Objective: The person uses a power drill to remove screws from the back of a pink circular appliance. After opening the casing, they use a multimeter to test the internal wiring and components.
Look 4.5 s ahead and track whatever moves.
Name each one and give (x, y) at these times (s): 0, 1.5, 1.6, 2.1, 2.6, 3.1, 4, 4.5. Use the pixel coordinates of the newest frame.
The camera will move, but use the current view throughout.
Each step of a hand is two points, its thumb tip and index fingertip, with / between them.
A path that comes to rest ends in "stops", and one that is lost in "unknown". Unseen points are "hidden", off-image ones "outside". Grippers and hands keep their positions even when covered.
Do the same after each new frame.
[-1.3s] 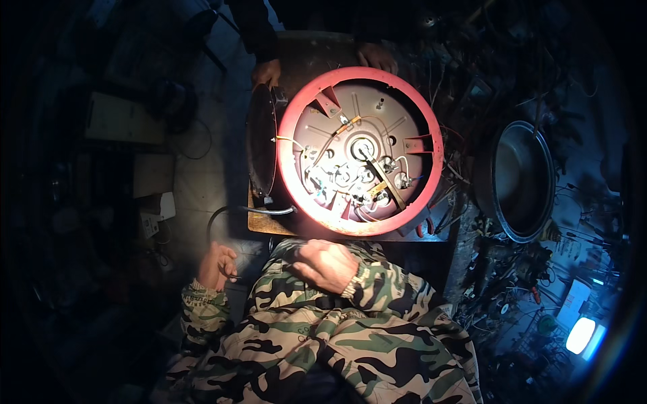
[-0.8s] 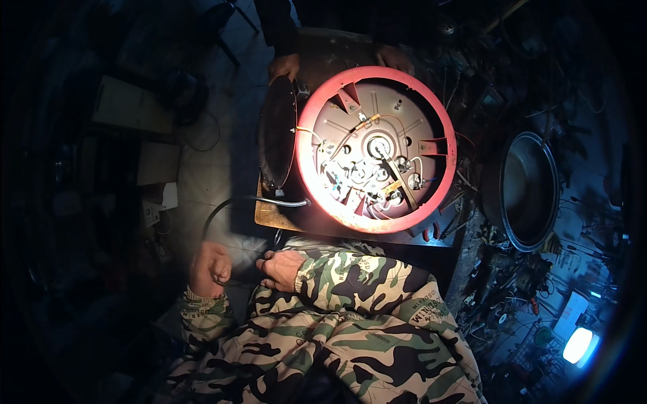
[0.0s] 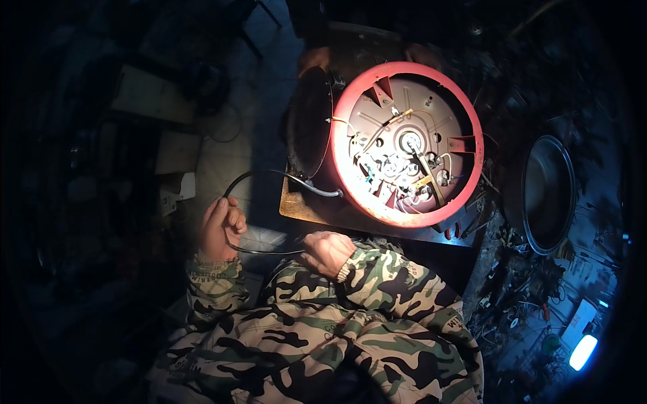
black power cord: (226, 195) (300, 248) (301, 254) (282, 272) (226, 272) (198, 249) (293, 198) (318, 199)
left hand: (221, 198)/(234, 202) (301, 252)/(302, 247) (305, 259)/(305, 251) (271, 270)/(289, 263) (197, 233)/(237, 226) (168, 201)/(206, 189) (306, 194)/(305, 186) (333, 200)/(326, 186)
right hand: (306, 256)/(311, 246) (326, 260)/(331, 241) (329, 259)/(331, 244) (321, 263)/(325, 227) (295, 279)/(297, 243) (272, 281)/(269, 240) (387, 253)/(392, 240) (453, 236)/(456, 228)

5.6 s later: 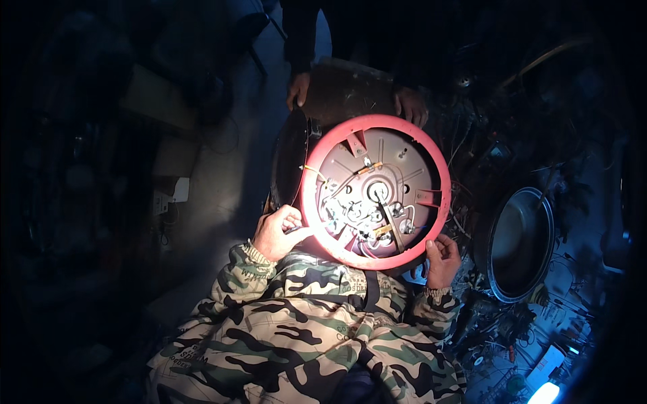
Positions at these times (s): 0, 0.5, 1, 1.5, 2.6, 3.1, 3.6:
left hand: (313, 232)/(299, 220) (300, 233)/(299, 222) (301, 234)/(299, 228) (300, 235)/(298, 233) (299, 235)/(297, 231) (293, 232)/(290, 233) (286, 230)/(285, 233)
right hand: (429, 242)/(436, 235) (429, 244)/(436, 238) (428, 243)/(434, 238) (428, 244)/(433, 237) (429, 248)/(432, 243) (420, 263)/(419, 260) (425, 273)/(423, 271)

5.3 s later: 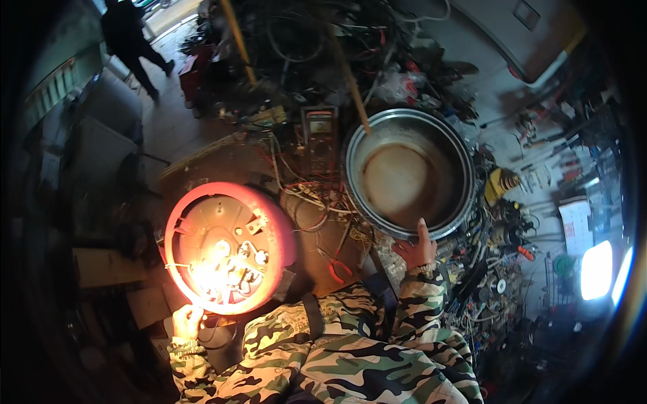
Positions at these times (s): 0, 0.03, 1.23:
metal inner cooking pot: (408, 174) (409, 173) (483, 232)
right hand: (424, 220)/(419, 228) (423, 221)/(417, 226) (483, 286)/(481, 282)

